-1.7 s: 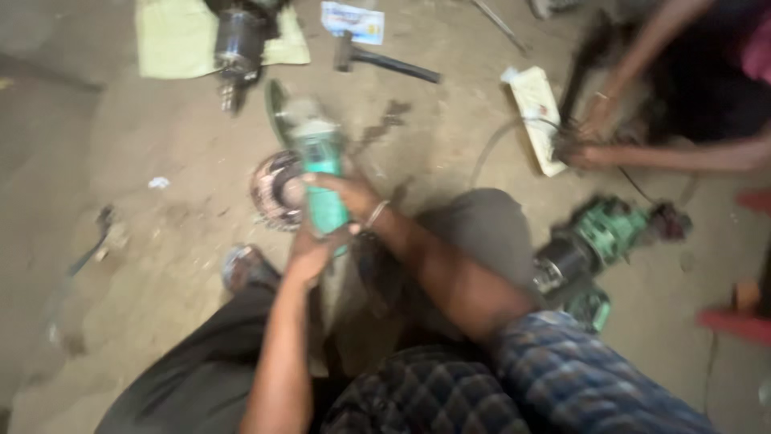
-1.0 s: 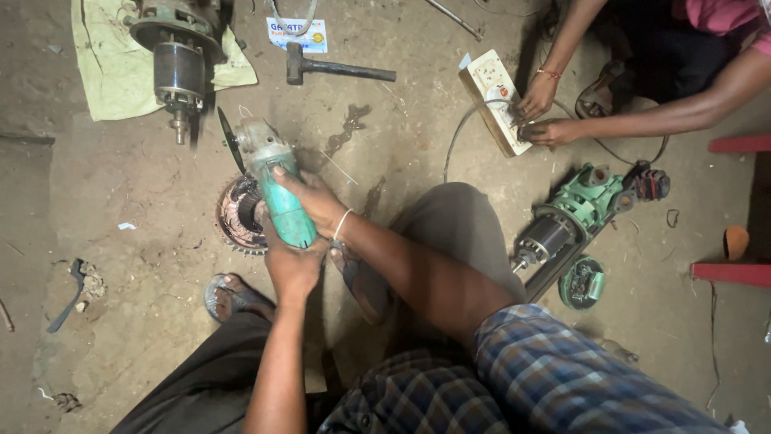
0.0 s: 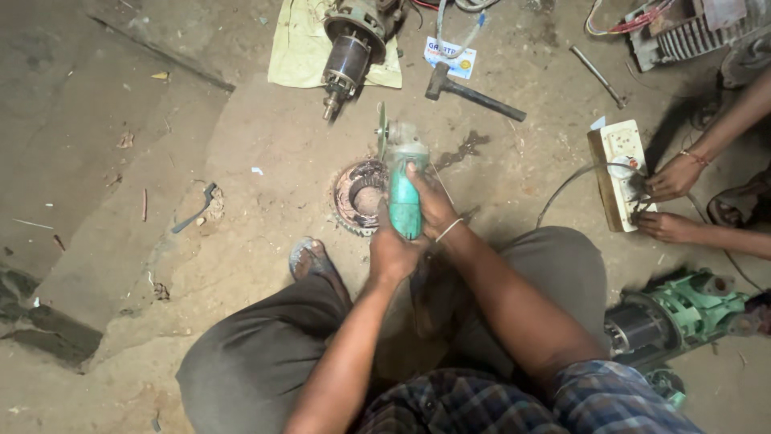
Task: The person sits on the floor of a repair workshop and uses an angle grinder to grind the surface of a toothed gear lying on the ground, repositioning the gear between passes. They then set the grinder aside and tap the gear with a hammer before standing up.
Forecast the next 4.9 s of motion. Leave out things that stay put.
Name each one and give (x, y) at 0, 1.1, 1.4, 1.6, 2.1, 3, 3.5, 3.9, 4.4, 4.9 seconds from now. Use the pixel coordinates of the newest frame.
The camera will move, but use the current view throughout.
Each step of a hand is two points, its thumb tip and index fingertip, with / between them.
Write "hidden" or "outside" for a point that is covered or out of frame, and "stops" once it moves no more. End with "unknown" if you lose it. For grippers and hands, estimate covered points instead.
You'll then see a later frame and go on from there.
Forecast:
green angle grinder: (406, 178) (407, 182) (403, 182) (403, 181) (407, 181) (411, 173) (394, 189) (387, 213) stops
left hand: (427, 234)/(382, 193) (428, 236)/(385, 197) (424, 236)/(383, 198) (423, 233)/(380, 194) (426, 233)/(383, 193) (437, 228)/(399, 196) (418, 212)/(375, 196) (408, 225)/(374, 217) (406, 218)/(378, 211) (401, 218)/(367, 219)
right hand: (410, 167)/(398, 172) (420, 161)/(399, 175) (410, 166)/(395, 173) (414, 165)/(397, 172) (420, 159)/(398, 174) (412, 175)/(395, 176) (387, 216)/(392, 190) (394, 221)/(400, 202) (396, 214)/(393, 198) (398, 221)/(392, 207)

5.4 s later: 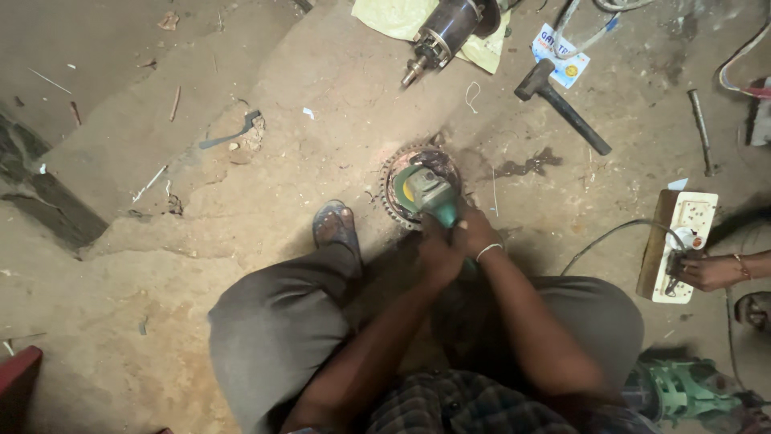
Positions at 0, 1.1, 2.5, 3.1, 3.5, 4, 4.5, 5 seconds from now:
green angle grinder: (441, 207) (438, 206) (434, 205) (431, 206) (426, 210) stops
left hand: (463, 228)/(426, 211) (460, 221)/(433, 212) (456, 222)/(421, 210) (446, 227)/(414, 211) (438, 229)/(412, 208) (437, 228)/(409, 206) stops
right hand: (449, 222)/(447, 191) (445, 214)/(453, 174) (436, 216)/(441, 185) (427, 219)/(445, 186) (425, 225)/(445, 187) (422, 221)/(439, 198) stops

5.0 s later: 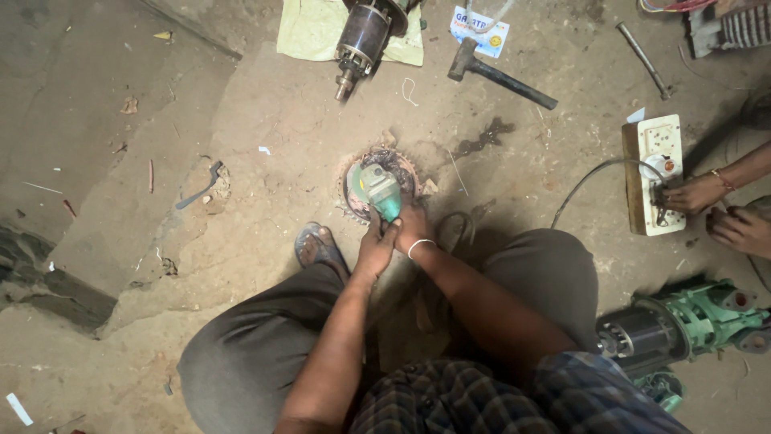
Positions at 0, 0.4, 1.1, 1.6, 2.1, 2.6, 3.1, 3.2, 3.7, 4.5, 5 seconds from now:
left hand: (399, 220)/(374, 203) (397, 219)/(370, 201) (395, 223)/(369, 201) (393, 221)/(369, 200) (387, 222)/(364, 198) (385, 223)/(363, 199) (387, 222)/(365, 199) (387, 221)/(364, 197) (388, 219)/(365, 195) (379, 219)/(361, 190) (376, 218)/(360, 192)
right hand: (384, 217)/(397, 192) (378, 216)/(394, 198) (376, 218)/(390, 197) (372, 215)/(384, 199) (369, 215)/(386, 197) (366, 216)/(385, 197) (367, 214)/(394, 190) (369, 213)/(388, 195) (371, 209)/(384, 193) (362, 207)/(386, 187) (362, 208)/(388, 193)

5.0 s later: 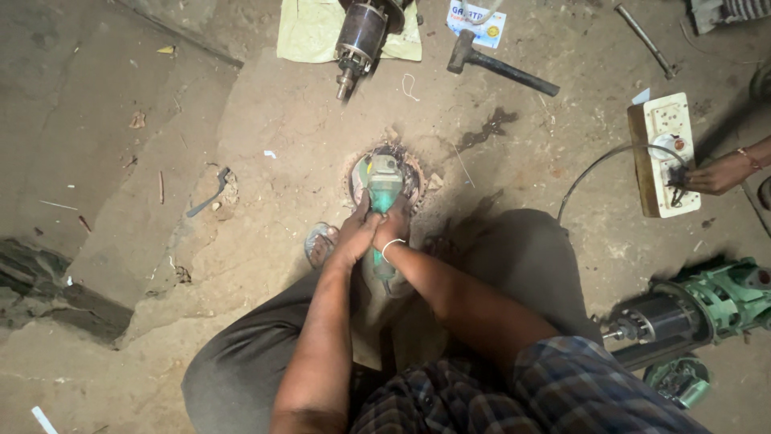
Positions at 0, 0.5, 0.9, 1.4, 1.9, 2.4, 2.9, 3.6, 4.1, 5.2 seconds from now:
green angle grinder: (384, 198) (384, 199) (386, 199) (386, 200) (386, 200) (386, 197) (385, 197) (385, 198) (385, 206) (555, 130)
toothed gear with copper windings: (385, 181) (385, 181) (385, 181) (385, 181) (385, 181) (385, 181) (385, 181) (385, 181) (385, 181) (388, 201)
left hand: (382, 212)/(365, 188) (383, 213)/(366, 188) (384, 214)/(367, 188) (383, 214)/(369, 188) (380, 212)/(368, 187) (382, 211)/(368, 186) (379, 210)/(367, 186) (380, 214)/(368, 188) (386, 222)/(368, 205) (356, 192)/(351, 181)
right hand: (368, 203)/(393, 186) (367, 203)/(390, 189) (367, 204)/(391, 191) (369, 202)/(397, 187) (373, 197)/(401, 183) (371, 199)/(403, 182) (375, 198)/(402, 181) (375, 200)/(401, 187) (368, 212)/(390, 193) (534, 151)/(544, 119)

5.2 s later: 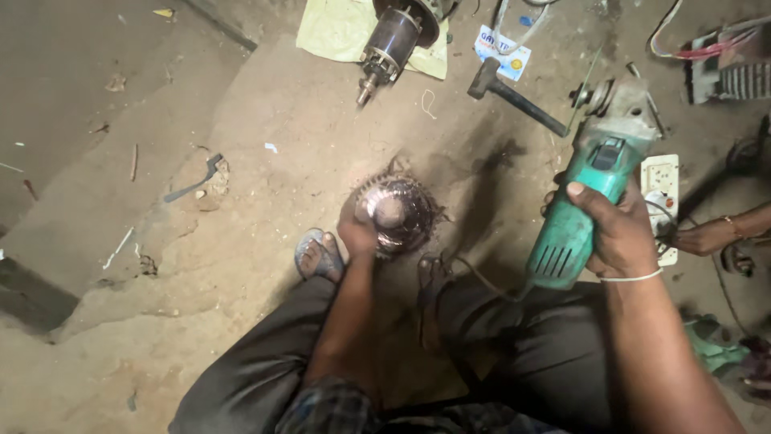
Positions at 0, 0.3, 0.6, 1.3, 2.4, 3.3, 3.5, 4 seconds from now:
green angle grinder: (596, 176) (618, 184) (613, 181) (581, 171) (569, 175) (566, 178) stops
toothed gear with copper windings: (393, 215) (397, 215) (401, 209) (404, 237) (389, 213) (382, 211) (385, 214) (388, 216)
left hand: (360, 200)/(356, 188) (360, 223)/(351, 218) (372, 214)/(354, 208) (404, 196)/(397, 193) (377, 213)/(365, 194) (399, 200)/(397, 188) (394, 218)/(382, 197) (359, 205)/(358, 181)
right hand: (572, 194)/(584, 162) (590, 198)/(608, 162) (582, 192)/(598, 157) (554, 185)/(574, 150) (544, 188)/(557, 151) (542, 191)/(553, 155) (543, 190)/(556, 154) (541, 191)/(550, 159)

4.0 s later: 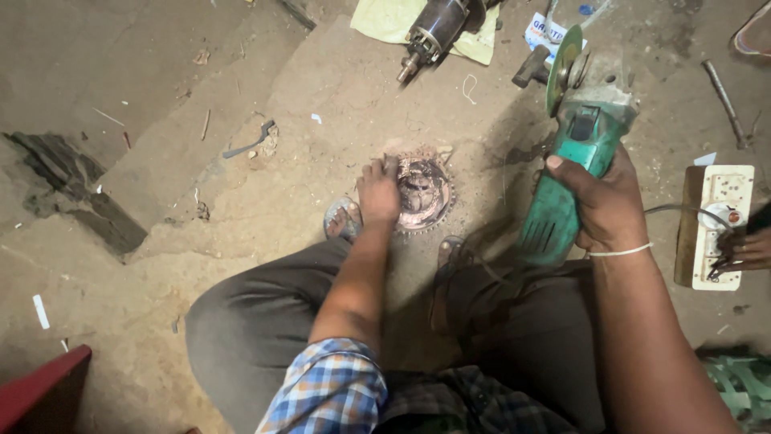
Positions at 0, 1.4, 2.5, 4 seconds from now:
green angle grinder: (579, 153) (556, 160) (562, 153) (572, 156)
toothed gear with copper windings: (417, 195) (415, 195) (416, 191) (419, 170)
left hand: (390, 181)/(392, 158) (425, 169)/(438, 165) (410, 201)/(415, 197) (482, 193)/(485, 174)
right hand: (553, 163)/(567, 133) (534, 160)/(553, 124) (536, 160)/(546, 121) (549, 164)/(563, 133)

